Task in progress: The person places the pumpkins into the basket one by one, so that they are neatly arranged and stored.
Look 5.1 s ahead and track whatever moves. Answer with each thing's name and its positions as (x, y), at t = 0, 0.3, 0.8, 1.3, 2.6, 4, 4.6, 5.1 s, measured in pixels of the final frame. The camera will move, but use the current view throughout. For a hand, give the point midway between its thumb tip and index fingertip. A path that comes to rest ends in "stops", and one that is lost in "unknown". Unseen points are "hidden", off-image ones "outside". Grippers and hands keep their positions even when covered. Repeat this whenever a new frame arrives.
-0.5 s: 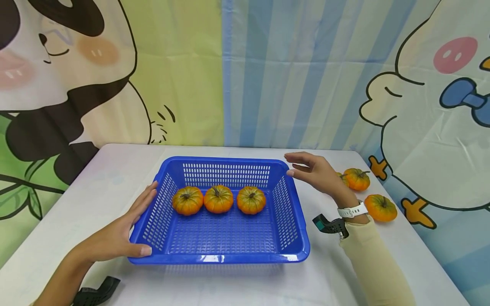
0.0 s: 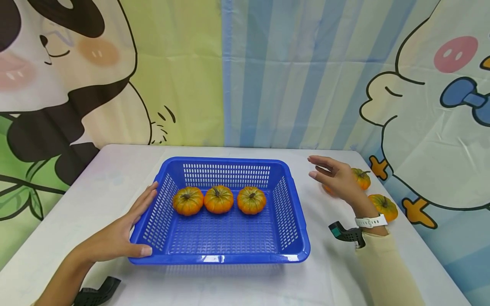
small orange pumpkin: (332, 186) (332, 186) (332, 186) (332, 186) (325, 183) (310, 164) (291, 159) (269, 164)
right hand: (309, 165) (321, 167) (337, 164) (341, 168) (330, 178) (315, 160) (295, 155) (272, 159)

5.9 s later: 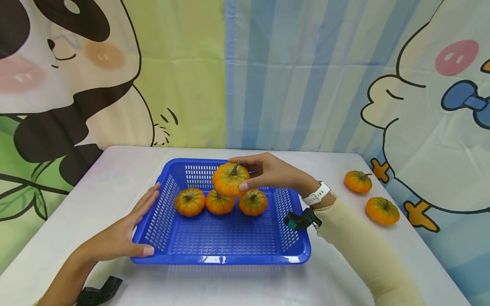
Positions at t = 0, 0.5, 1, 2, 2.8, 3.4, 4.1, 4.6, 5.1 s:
small orange pumpkin: (231, 180) (208, 194) (189, 204) (186, 225) (189, 240) (184, 239) stops
right hand: (231, 175) (207, 188) (188, 199) (180, 222) (184, 235) (183, 231) (183, 224) (180, 209) (190, 188)

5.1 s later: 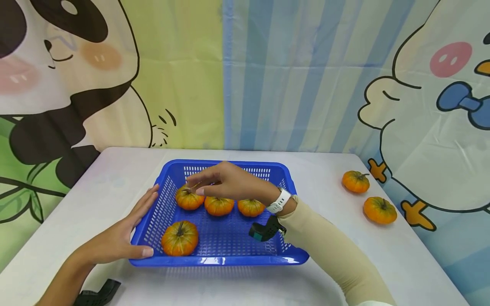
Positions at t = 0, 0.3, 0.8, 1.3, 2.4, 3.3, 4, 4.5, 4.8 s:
right hand: (189, 189) (197, 178) (223, 166) (265, 159) (359, 171) (399, 195) (388, 205) (387, 203) (387, 200)

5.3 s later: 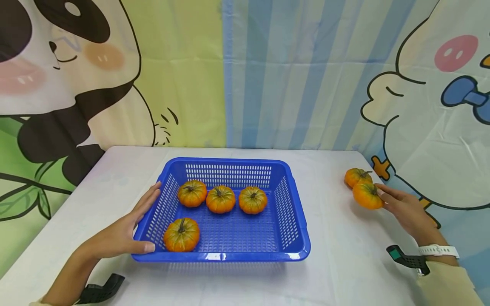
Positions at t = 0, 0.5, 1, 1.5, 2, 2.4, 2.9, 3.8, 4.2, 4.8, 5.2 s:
small orange pumpkin with green top: (368, 196) (347, 187) (329, 182) (319, 178) (307, 172) (290, 175) (274, 176) (236, 193) (229, 204) (228, 218) (227, 224)
right hand: (376, 188) (354, 181) (334, 173) (325, 169) (311, 163) (294, 165) (278, 164) (235, 180) (226, 191) (220, 208) (219, 214)

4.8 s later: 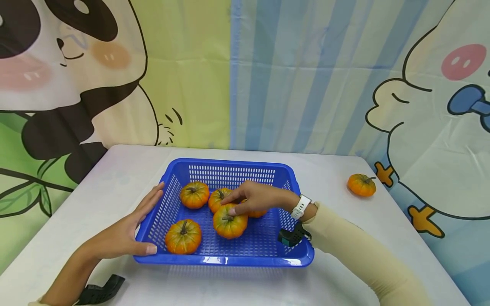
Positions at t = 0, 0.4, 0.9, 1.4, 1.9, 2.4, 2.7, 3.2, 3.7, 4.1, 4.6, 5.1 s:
small orange pumpkin with green top: (230, 221) (229, 227) (234, 231) (226, 234) (222, 240) stops
right hand: (223, 210) (221, 216) (227, 221) (227, 222) (227, 226) (225, 227) (225, 218) (235, 198) (256, 184) (278, 174) (315, 167) (345, 161)

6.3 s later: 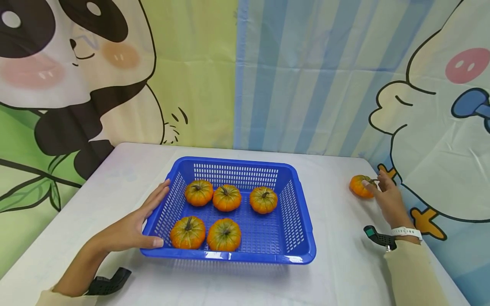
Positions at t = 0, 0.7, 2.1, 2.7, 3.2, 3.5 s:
small orange pumpkin with curved stem: (362, 187) (358, 186) (338, 177) (324, 174) (315, 174) (311, 176)
right hand: (373, 176) (366, 184) (345, 174) (331, 172) (323, 172) (318, 173)

